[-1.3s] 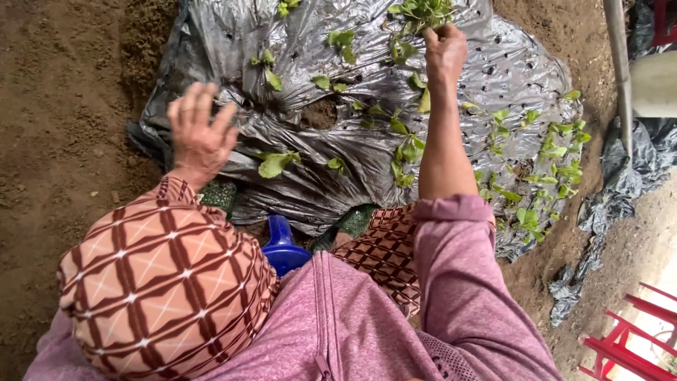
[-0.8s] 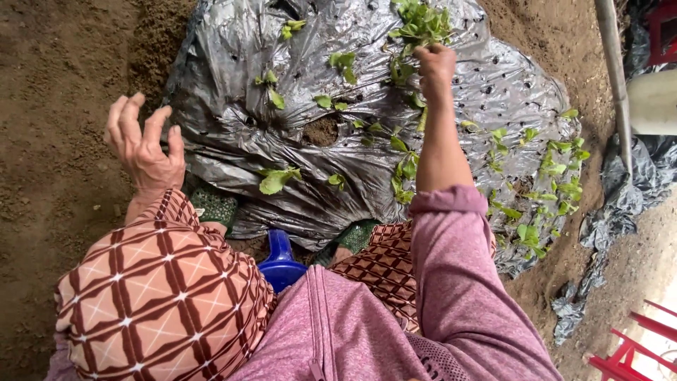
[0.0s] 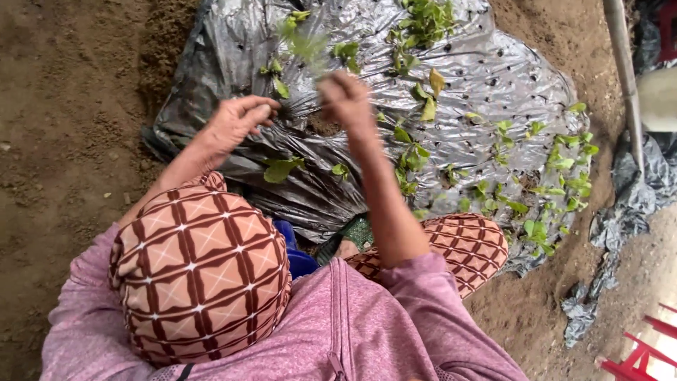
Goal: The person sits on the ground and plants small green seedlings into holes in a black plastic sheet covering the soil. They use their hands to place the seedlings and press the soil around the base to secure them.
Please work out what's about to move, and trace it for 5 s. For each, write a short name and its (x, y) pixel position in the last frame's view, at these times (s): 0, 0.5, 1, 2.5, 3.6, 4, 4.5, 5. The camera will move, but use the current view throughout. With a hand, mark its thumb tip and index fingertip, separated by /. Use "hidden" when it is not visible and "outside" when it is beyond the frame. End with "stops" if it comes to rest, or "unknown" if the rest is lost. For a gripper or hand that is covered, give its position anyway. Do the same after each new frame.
small green leafy seedling: (304, 45) (226, 102) (269, 111) (251, 117) (255, 98) (257, 98) (263, 97) (236, 101)
left hand: (266, 107)/(275, 102) (254, 112)/(262, 113) (255, 146)/(249, 138) (248, 123)/(242, 108) (241, 123)/(236, 115) (247, 112)/(250, 111) (249, 116)/(246, 113) (232, 133)/(237, 117)
right hand: (323, 86)/(320, 83) (262, 129)/(260, 120) (264, 121)/(264, 118) (271, 127)/(257, 118) (263, 114)/(265, 113) (264, 119)/(263, 120) (272, 113)/(269, 100) (251, 121)/(249, 119)

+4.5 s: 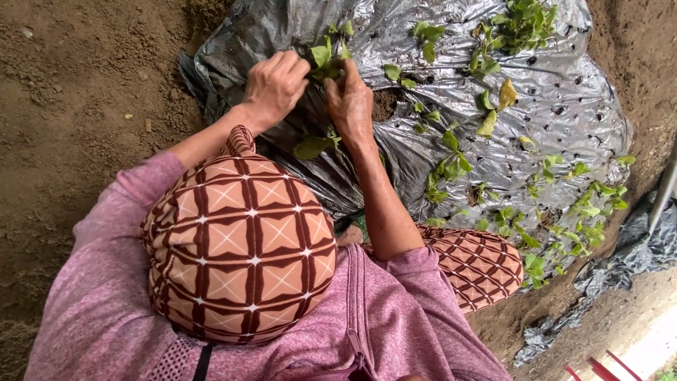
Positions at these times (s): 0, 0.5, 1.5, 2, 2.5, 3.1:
small green leafy seedling: (325, 58) (295, 55) (309, 50) (322, 59) (321, 60) (309, 61)
left hand: (301, 75)/(301, 71) (279, 89)/(290, 73) (309, 72)/(306, 56) (324, 88)/(316, 60) (314, 71)/(311, 67) (306, 73)/(296, 73)
right hand: (330, 80)/(332, 65) (307, 85)/(305, 81) (338, 87)/(336, 85) (346, 76)/(336, 67) (342, 88)/(335, 83) (329, 83)/(328, 61)

